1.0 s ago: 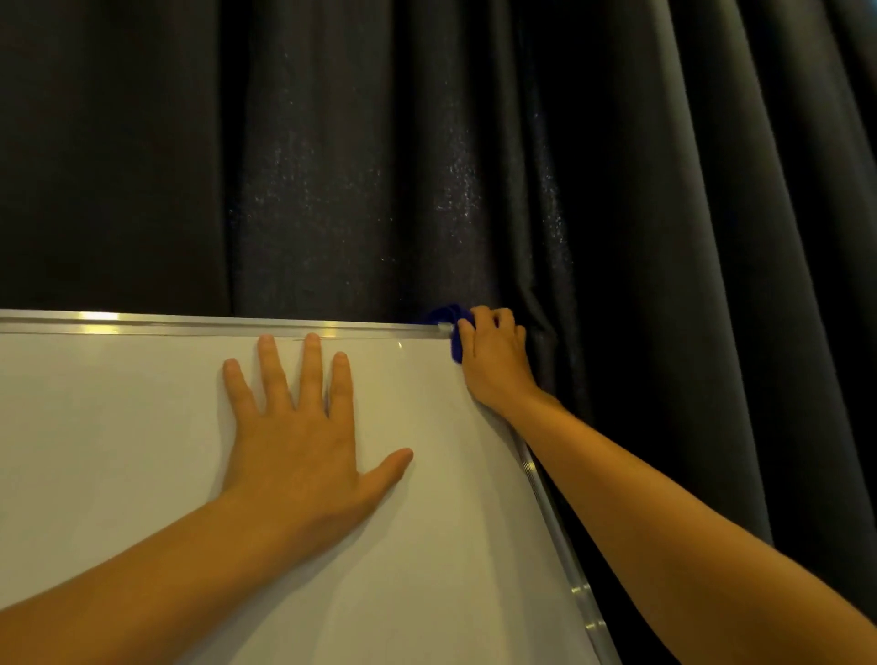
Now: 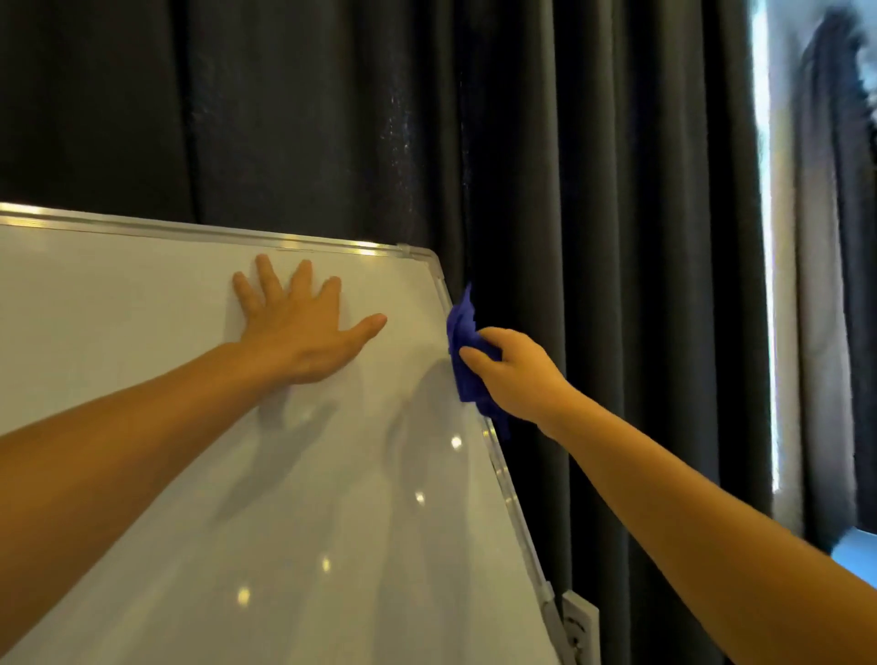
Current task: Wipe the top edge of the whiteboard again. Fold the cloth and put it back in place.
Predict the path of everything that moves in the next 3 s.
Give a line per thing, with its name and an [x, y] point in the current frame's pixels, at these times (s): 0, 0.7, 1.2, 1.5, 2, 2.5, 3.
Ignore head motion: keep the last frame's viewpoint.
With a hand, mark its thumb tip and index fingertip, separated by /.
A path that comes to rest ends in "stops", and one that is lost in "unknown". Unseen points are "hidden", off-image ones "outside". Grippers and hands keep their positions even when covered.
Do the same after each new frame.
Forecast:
blue cloth: [469, 357] outside outside hidden outside outside outside
left hand: [383, 314]/[334, 270] outside outside unknown
right hand: [463, 346]/[461, 357] outside outside unknown

